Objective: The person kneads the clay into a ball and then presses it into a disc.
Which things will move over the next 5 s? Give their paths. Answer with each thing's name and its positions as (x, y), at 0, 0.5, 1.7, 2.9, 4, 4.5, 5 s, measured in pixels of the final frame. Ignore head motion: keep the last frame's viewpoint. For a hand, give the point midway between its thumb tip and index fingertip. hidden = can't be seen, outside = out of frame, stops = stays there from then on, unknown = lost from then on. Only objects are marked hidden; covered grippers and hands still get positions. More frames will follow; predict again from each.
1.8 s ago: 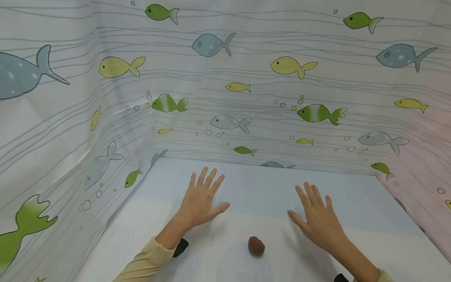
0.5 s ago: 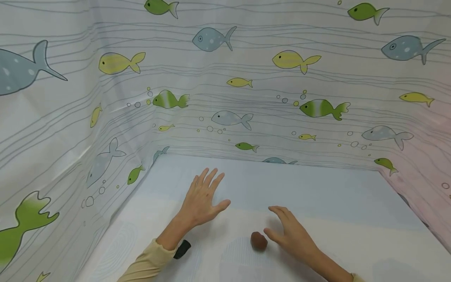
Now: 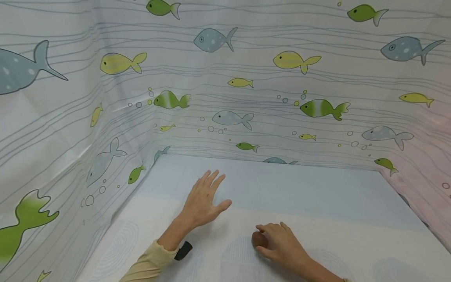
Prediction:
brown lump of clay: (259, 240) (263, 229) (274, 180) (259, 183) (254, 187) (262, 186) (269, 185)
left hand: (223, 188) (224, 188) (243, 179) (245, 165) (247, 163) (255, 173) (259, 177)
right hand: (252, 239) (257, 231) (270, 179) (254, 182) (259, 174) (271, 166) (283, 159)

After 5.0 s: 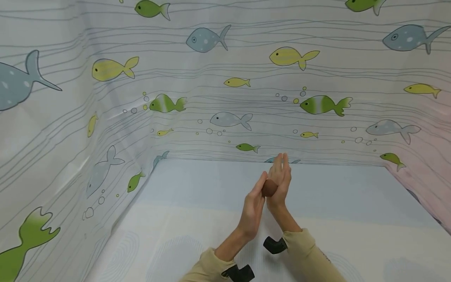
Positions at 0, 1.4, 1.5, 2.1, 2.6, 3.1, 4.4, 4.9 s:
brown lump of clay: (269, 188) (232, 189) (232, 189) (258, 186) (273, 187) (264, 191) (250, 192) (269, 191)
left hand: (258, 180) (215, 156) (217, 156) (250, 169) (261, 176) (252, 172) (240, 165) (260, 176)
right hand: (283, 160) (241, 187) (243, 185) (273, 165) (283, 161) (274, 169) (255, 175) (278, 164)

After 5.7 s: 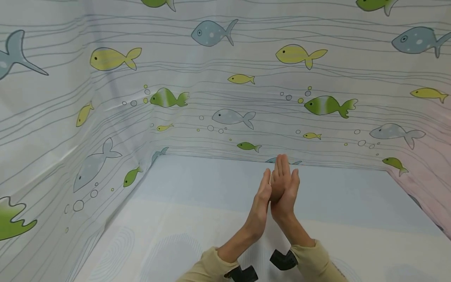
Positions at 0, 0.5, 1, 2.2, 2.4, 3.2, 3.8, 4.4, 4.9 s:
brown lump of clay: (276, 192) (252, 192) (243, 191) (276, 192) (262, 194) (235, 193) (268, 197) (274, 195) (247, 195)
left hand: (264, 178) (238, 166) (226, 157) (264, 173) (251, 166) (217, 153) (260, 174) (262, 174) (231, 157)
right hand: (287, 162) (260, 174) (253, 178) (285, 161) (267, 169) (242, 182) (279, 164) (288, 162) (254, 177)

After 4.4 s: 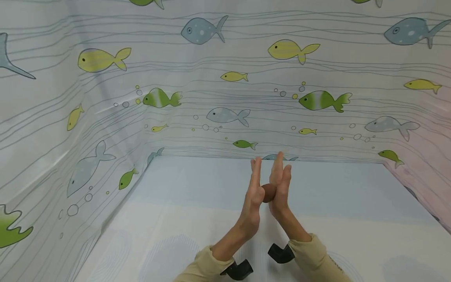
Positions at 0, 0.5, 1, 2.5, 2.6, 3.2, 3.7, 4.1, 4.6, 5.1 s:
brown lump of clay: (268, 193) (241, 194) (228, 194) (272, 192) (270, 193) (238, 195) (234, 195) (250, 195) (271, 194) (248, 197)
left hand: (256, 173) (224, 156) (203, 149) (263, 176) (260, 174) (222, 156) (219, 153) (242, 163) (264, 176) (237, 160)
right hand: (282, 159) (248, 175) (235, 183) (288, 156) (283, 158) (243, 179) (241, 179) (260, 172) (287, 157) (256, 173)

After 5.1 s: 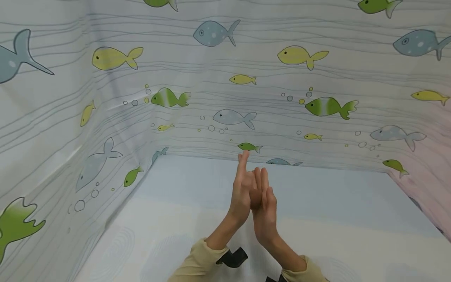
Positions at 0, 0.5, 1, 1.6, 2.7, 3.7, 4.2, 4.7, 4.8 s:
brown lump of clay: (255, 199) (261, 199) (276, 198) (270, 197) (258, 188) (265, 186) (263, 189) (255, 192) (252, 192)
left hand: (245, 162) (252, 169) (270, 184) (262, 169) (248, 158) (257, 173) (255, 171) (243, 162) (240, 158)
right hand: (264, 176) (272, 173) (292, 164) (277, 171) (271, 169) (278, 157) (271, 162) (260, 173) (258, 175)

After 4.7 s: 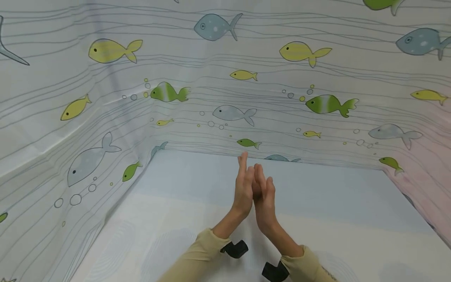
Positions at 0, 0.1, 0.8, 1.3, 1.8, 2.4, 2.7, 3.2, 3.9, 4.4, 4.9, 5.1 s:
brown lump of clay: (256, 190) (252, 190) (261, 186) (270, 191) (272, 190) (263, 189) (256, 186) (259, 186) (275, 189) (270, 191) (256, 191) (253, 189)
left hand: (244, 160) (241, 156) (250, 153) (263, 174) (262, 175) (249, 164) (240, 153) (247, 157) (265, 172) (260, 172) (244, 157) (241, 151)
right hand: (261, 170) (260, 173) (269, 170) (281, 160) (284, 160) (271, 168) (265, 174) (269, 170) (285, 160) (276, 164) (262, 176) (262, 179)

